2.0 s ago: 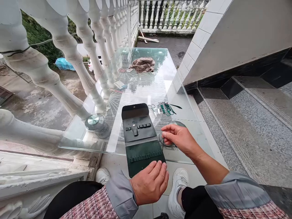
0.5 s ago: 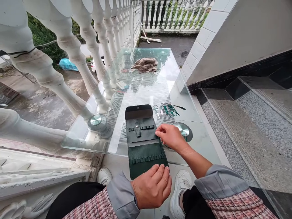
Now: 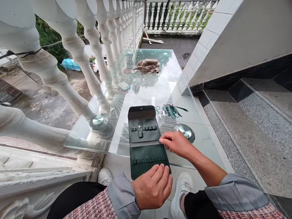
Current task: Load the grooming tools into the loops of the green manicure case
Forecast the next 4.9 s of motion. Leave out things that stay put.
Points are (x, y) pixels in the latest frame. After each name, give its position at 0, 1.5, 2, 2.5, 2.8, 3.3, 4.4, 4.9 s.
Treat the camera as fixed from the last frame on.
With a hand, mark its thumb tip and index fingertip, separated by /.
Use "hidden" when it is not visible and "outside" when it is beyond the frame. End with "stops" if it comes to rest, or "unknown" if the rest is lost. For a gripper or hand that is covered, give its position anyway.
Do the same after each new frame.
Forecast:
slim green manicure tool: (163, 150) (165, 154) (166, 154) (166, 154) (165, 154) (166, 157) stops
left hand: (169, 190)/(173, 177) (168, 187)/(171, 177) (166, 181)/(168, 173) (167, 185)/(169, 175) (168, 185)/(171, 174) (168, 184)/(171, 174) (171, 191)/(173, 181) (173, 198)/(174, 187)
right hand: (161, 139)/(162, 144) (168, 143)/(167, 146) (167, 145)/(167, 148) (167, 144)/(169, 148) (166, 142)/(167, 146) (164, 148)/(165, 151) (190, 136)/(190, 141) (195, 138)/(189, 137)

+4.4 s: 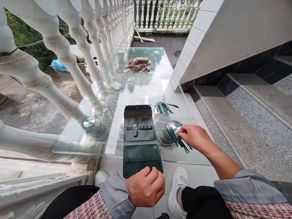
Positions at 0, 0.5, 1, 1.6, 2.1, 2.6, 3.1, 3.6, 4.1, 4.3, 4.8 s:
slim green manicure tool: hidden hidden hidden (180, 136) (160, 146) (153, 147) (152, 148) (152, 148) (153, 149) stops
left hand: (163, 189)/(165, 178) (165, 196)/(166, 184) (162, 185)/(164, 174) (163, 187)/(166, 175) (163, 187)/(165, 177) stops
right hand: (181, 133)/(181, 137) (185, 134)/(180, 134) (185, 134)/(180, 133) (179, 133)/(178, 128) (164, 135)/(164, 132) (154, 139)/(154, 136) (154, 139)/(154, 136) (153, 140)/(152, 137) (153, 140)/(153, 138) stops

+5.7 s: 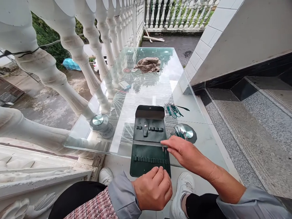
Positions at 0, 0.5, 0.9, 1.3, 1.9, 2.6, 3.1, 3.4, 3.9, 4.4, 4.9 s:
slim green manicure tool: hidden hidden hidden (190, 143) (199, 142) (209, 140) (202, 142) (196, 144) (165, 147) (161, 152) (160, 158)
left hand: (170, 191)/(171, 181) (170, 190)/(173, 180) (170, 188)/(171, 177) (169, 187)/(172, 177) (171, 188)/(174, 177) (166, 176)/(168, 161) (172, 184)/(170, 160) (171, 183)/(170, 162) (169, 187)/(171, 178) stops
right hand: (171, 146)/(162, 143) (193, 137)/(195, 140) (188, 137)/(193, 141) (190, 137)/(192, 140) (196, 130)/(198, 129) (210, 130)/(208, 128) unknown

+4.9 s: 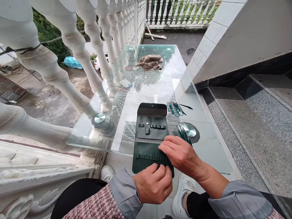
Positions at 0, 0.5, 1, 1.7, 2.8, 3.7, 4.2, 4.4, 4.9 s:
green flat-tipped manicure tool: hidden hidden (193, 148) (202, 151) (196, 140) (197, 141) (163, 147) stops
right hand: (167, 147)/(161, 151) (187, 130)/(184, 127) (192, 137)/(192, 135) (198, 138)/(192, 135) (200, 142)/(196, 141) (196, 140)/(193, 139) (162, 138)/(165, 137) (161, 139)/(161, 134) (161, 136)/(162, 138)

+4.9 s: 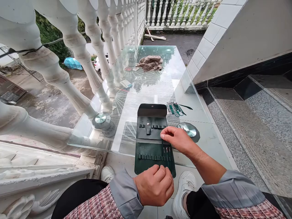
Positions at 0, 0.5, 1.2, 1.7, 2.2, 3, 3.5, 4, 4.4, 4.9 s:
green flat-tipped manicure tool: (163, 147) (163, 149) (163, 152) stops
thin green manicure pick: hidden hidden hidden hidden hidden hidden hidden hidden (177, 136) (170, 137)
left hand: (172, 188)/(172, 178) (172, 188)/(172, 179) (172, 187)/(172, 178) (172, 188)/(173, 178) (172, 188)/(174, 178) (174, 208)/(173, 200) (168, 186)/(170, 176) (171, 190)/(172, 180) (173, 191)/(175, 181) (172, 196)/(172, 186)
right hand: (162, 136)/(163, 138) (168, 134)/(166, 132) (164, 139)/(165, 142) (164, 144)/(165, 147) (187, 128)/(185, 125) (181, 133)/(180, 136) (183, 136)/(181, 138) (182, 137)/(181, 139) (181, 135)/(181, 139) (170, 137)/(167, 126)

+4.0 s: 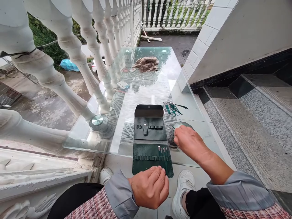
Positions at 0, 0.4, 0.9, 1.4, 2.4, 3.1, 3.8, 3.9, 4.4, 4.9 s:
thin green manicure pick: hidden (174, 136) (166, 136) (158, 150) (157, 151) (157, 153) stops
left hand: (168, 190)/(169, 180) (169, 190)/(171, 180) (169, 196)/(169, 185) (167, 193)/(167, 182) (166, 191)/(167, 180) (166, 190)/(167, 180) (166, 190)/(169, 180) (167, 191)/(170, 181) (172, 201)/(171, 189) (171, 200)/(171, 189)
right hand: (178, 136)/(177, 139) (177, 135)/(177, 139) (166, 137)/(163, 126) (156, 139)/(157, 139) (156, 140)/(154, 141) (162, 143)/(157, 146) (190, 131)/(191, 134) (188, 133)/(189, 136) (191, 134)/(190, 138) (191, 135)/(189, 138)

